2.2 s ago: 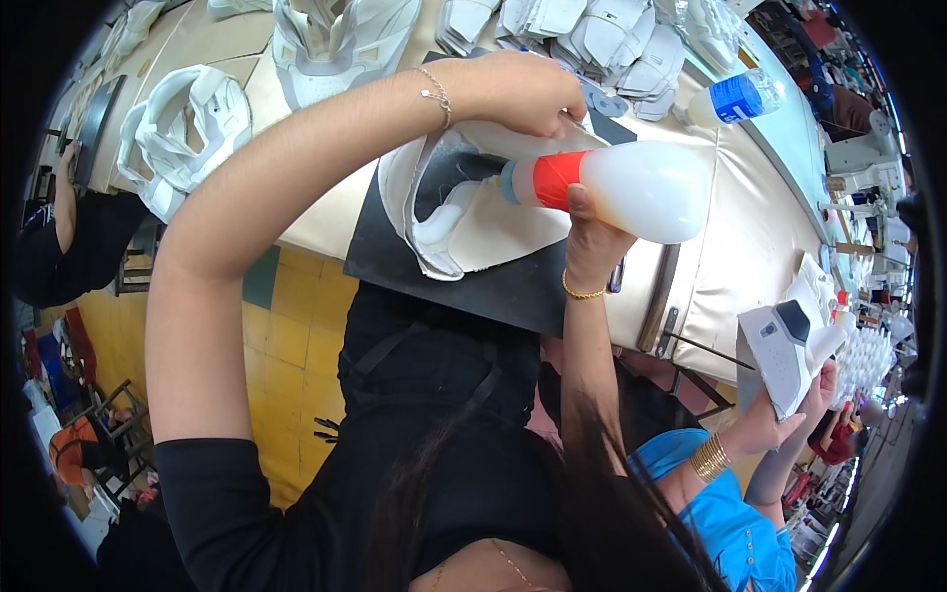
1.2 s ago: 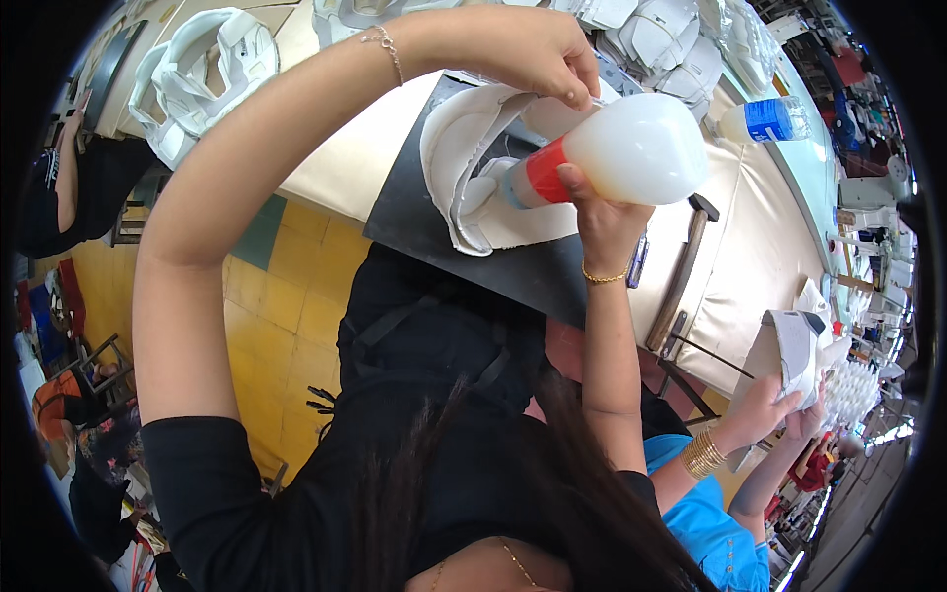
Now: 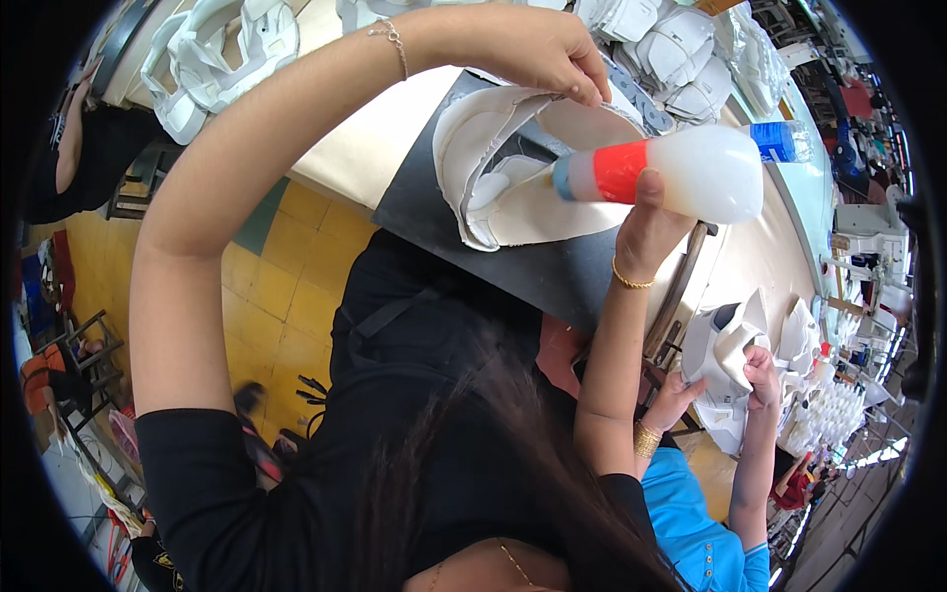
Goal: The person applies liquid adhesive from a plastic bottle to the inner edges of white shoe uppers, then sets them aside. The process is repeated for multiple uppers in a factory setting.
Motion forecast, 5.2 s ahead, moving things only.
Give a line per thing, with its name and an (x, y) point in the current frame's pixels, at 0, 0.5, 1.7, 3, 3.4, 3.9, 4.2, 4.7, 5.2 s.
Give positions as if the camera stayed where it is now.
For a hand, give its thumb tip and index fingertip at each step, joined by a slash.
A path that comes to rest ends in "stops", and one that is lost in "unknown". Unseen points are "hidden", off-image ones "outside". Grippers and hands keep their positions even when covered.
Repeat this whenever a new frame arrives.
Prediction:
plastic glue bottle with red label: (661, 173) (644, 169) (642, 155) (618, 154) (673, 189) (664, 178) (649, 169) (603, 173) (625, 194)
left hand: (592, 97)/(593, 98) (593, 94)/(591, 94) (596, 96)/(600, 97) (600, 99)/(602, 101) (605, 127)/(594, 94) (587, 111)/(591, 98) (586, 105)/(589, 95) (588, 99)/(595, 94) (579, 108)/(588, 96)
right hand: (637, 169)/(652, 149) (602, 158)/(634, 148) (589, 154)/(633, 133) (601, 158)/(627, 133) (668, 183)/(683, 167) (632, 162)/(646, 157) (598, 159)/(623, 151) (547, 188)/(577, 151) (607, 214)/(601, 171)

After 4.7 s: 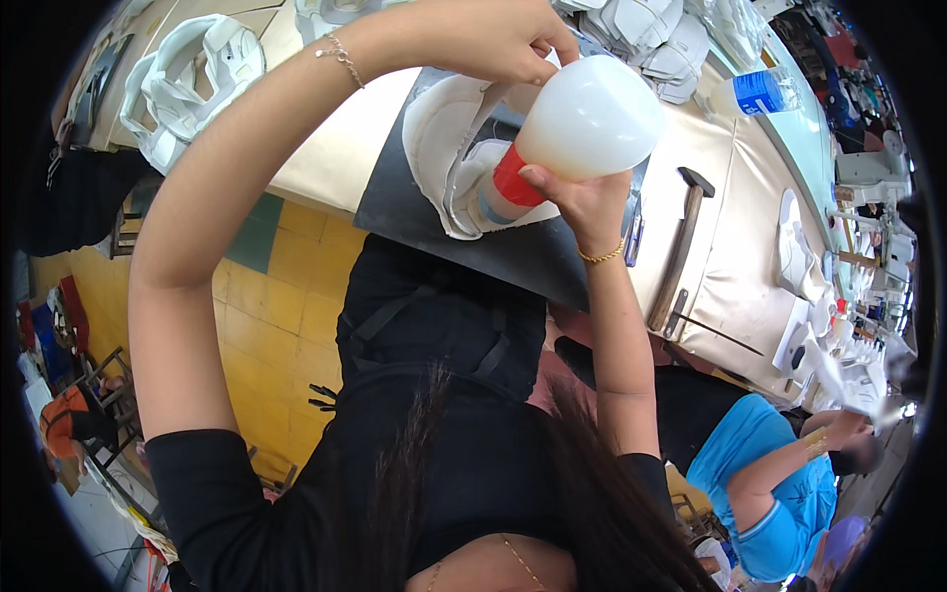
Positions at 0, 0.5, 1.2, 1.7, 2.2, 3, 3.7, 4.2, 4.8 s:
plastic glue bottle with red label: (570, 142) (598, 161) (752, 152) (733, 153) (737, 136) (750, 135) stops
white shoe upper with grey toe: (473, 152) (490, 156) (550, 153) (567, 149) (537, 115) (505, 134) (164, 74) (146, 179) (148, 161)
left hand: (546, 70)/(556, 65) (541, 81)/(551, 68) (502, 111)/(527, 99) (459, 114)/(504, 98) (439, 97)/(490, 75) (400, 110)/(445, 81) unknown
right hand: (517, 167)/(546, 126) (585, 185)/(576, 143) (761, 146)/(732, 115) (755, 148)/(728, 138) (761, 153)/(733, 124) (719, 179)/(713, 167) (584, 130)/(570, 126) (364, 236)/(409, 155) (373, 242)/(419, 154)

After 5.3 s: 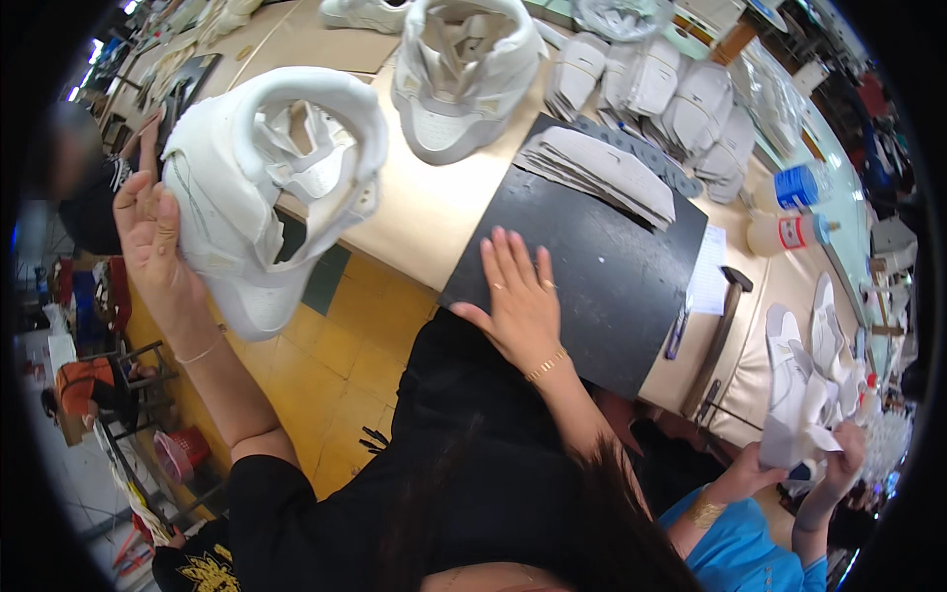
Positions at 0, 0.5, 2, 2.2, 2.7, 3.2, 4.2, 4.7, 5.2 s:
white shoe upper with grey toe: (266, 192) (363, 199) (193, 299) (213, 301) (303, 152) (356, 90) hidden hidden hidden
white shoe upper with grey toe: (307, 130) (307, 130) (290, 132) (308, 122) outside (321, 8) (354, 75) stops
left hand: (176, 188)/(158, 163) (276, 193)/(286, 167) (157, 310)/(154, 263) (177, 316)/(173, 277) (247, 164)/(242, 147) (322, 93)/(299, 88) (432, 220)/(420, 180) (394, 200)/(378, 156) (398, 194)/(393, 158)

